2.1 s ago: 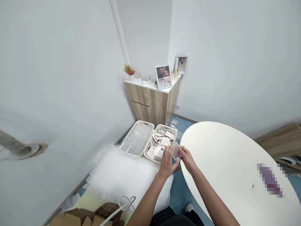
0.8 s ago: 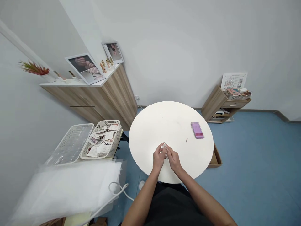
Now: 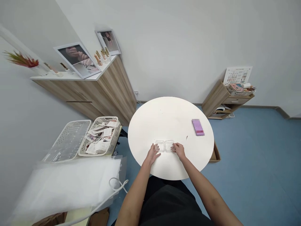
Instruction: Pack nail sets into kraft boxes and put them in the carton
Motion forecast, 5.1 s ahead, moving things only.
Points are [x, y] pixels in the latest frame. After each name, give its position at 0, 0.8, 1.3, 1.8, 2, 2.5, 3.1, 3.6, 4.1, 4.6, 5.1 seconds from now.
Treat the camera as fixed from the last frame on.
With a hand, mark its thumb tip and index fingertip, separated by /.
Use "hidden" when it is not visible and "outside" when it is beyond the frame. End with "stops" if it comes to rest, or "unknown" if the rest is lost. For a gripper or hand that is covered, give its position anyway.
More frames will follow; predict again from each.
press-on nail set card: hidden hidden hidden [91, 141] [96, 142] [118, 149] [155, 148] [161, 148] [163, 148] [164, 148] [166, 147]
left hand: [154, 142]/[158, 145] [106, 155]/[105, 150] [103, 159]/[98, 152] [102, 160]/[98, 152] [99, 160]/[96, 152] [121, 153]/[122, 142] [155, 153]/[155, 144] [159, 152]/[159, 144] [161, 149]/[159, 146] [163, 157]/[165, 147] [160, 159]/[161, 149]
right hand: [173, 143]/[172, 146] [135, 140]/[136, 136] [101, 144]/[100, 141] [96, 144]/[96, 145] [98, 144]/[96, 146] [126, 145]/[120, 145] [165, 144]/[160, 140] [175, 148]/[174, 144] [173, 143]/[171, 141] [169, 151]/[164, 148] [167, 154]/[163, 148]

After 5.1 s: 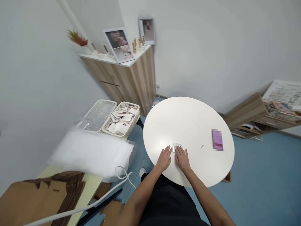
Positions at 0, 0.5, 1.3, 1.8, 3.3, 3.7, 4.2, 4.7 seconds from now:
small white foam scrap: hidden [90, 157] [76, 162] outside [18, 161] hidden hidden hidden
white foam offcut: hidden hidden hidden hidden hidden [116, 161] [116, 161] [95, 156]
left hand: [169, 158]/[173, 149] [118, 165]/[120, 158] [68, 168]/[71, 161] outside [70, 167]/[69, 158] [107, 166]/[101, 158] [100, 165]/[102, 160] [71, 168]/[71, 160]
right hand: [177, 155]/[174, 148] [138, 157]/[134, 153] [105, 165]/[100, 159] [88, 167]/[80, 159] [82, 149]/[78, 147] [108, 157]/[102, 153] [106, 156]/[104, 158] [109, 160]/[104, 154]

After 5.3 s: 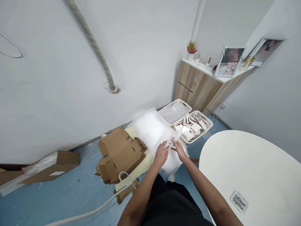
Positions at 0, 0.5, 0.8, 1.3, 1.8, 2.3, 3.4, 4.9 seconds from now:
clear plastic case: [239, 202] [239, 202] [239, 202] [239, 202] [239, 202] [239, 202] [239, 202] outside
press-on nail set card: [239, 202] [239, 202] [239, 202] [239, 202] [239, 202] [239, 202] [239, 202] outside
white foam offcut: [170, 141] [145, 127] [128, 119] [102, 114] [101, 130] [101, 130] hidden hidden
white foam wrapping sheet: hidden hidden [157, 136] [157, 136] [157, 136] [157, 136] [177, 150] [253, 192]
left hand: [166, 151]/[171, 148] [144, 131]/[142, 127] [122, 121]/[124, 120] [114, 119]/[115, 116] [146, 136]/[148, 132] [158, 160]/[162, 153] [186, 173]/[195, 170] [250, 217]/[259, 224]
right hand: [173, 141]/[170, 140] [148, 129]/[147, 130] [136, 120]/[137, 118] [148, 129]/[148, 127] [157, 142]/[156, 136] [166, 160]/[164, 151] [214, 172]/[208, 163] outside

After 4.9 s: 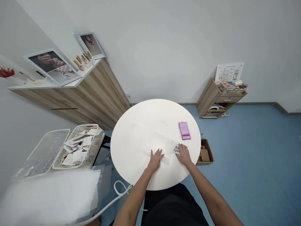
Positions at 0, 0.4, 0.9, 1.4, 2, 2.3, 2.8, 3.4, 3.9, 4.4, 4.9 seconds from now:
clear plastic case: [177, 149] [177, 146] [151, 153] [151, 156] [152, 157] hidden hidden hidden hidden hidden hidden
press-on nail set card: [177, 149] [177, 146] [151, 153] [151, 156] hidden hidden hidden hidden hidden hidden hidden
white foam wrapping sheet: [154, 142] [152, 140] [150, 148] [151, 148] [152, 153] [153, 151] [152, 151] [154, 153] [152, 157] [153, 154] [152, 153]
left hand: [158, 159]/[164, 156] [141, 162]/[147, 157] [143, 169]/[146, 169] [143, 171]/[145, 170] [142, 156]/[144, 152] [149, 164]/[154, 155] [150, 160]/[153, 153] [150, 163]/[153, 153] [149, 164]/[151, 158] [146, 156]/[143, 158] [145, 158]/[147, 149]
right hand: [177, 153]/[178, 143] [177, 151]/[179, 143] [153, 158]/[151, 147] [152, 169]/[153, 156] [160, 153]/[160, 154] [160, 152]/[161, 153] [155, 161]/[151, 154] [157, 159]/[154, 154] [158, 162]/[155, 159] [161, 155]/[162, 151] [160, 155]/[158, 147]

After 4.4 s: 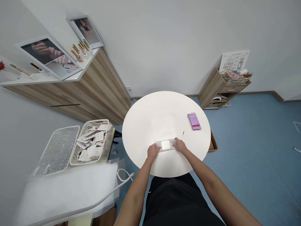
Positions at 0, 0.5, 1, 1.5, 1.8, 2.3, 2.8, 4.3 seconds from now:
left hand: [159, 147]/[157, 149] [159, 149]/[160, 141] [163, 153]/[166, 145] [160, 144]/[162, 143] [163, 149]/[166, 142] [162, 149]/[166, 142] [165, 147]/[166, 146] [166, 151]/[167, 141]
right hand: [174, 145]/[174, 141] [174, 145]/[170, 138] [170, 151]/[165, 145] [168, 142]/[166, 141] [168, 141]/[166, 139] [171, 149]/[169, 141] [171, 145]/[169, 144] [172, 138]/[175, 133]

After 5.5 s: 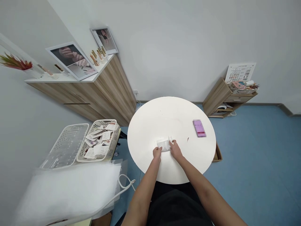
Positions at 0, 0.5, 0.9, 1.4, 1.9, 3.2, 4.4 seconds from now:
white foam wrapping sheet: [164, 145] [168, 142] [168, 140] [171, 139] [170, 132] [159, 167] hidden
left hand: [162, 146]/[162, 148] [168, 147]/[166, 141] [170, 153]/[170, 144] [168, 146]/[170, 139] [166, 147]/[165, 140] outside outside
right hand: [172, 148]/[169, 142] [172, 148]/[167, 142] [172, 148]/[168, 141] [172, 145]/[168, 140] [171, 132]/[172, 130] outside outside

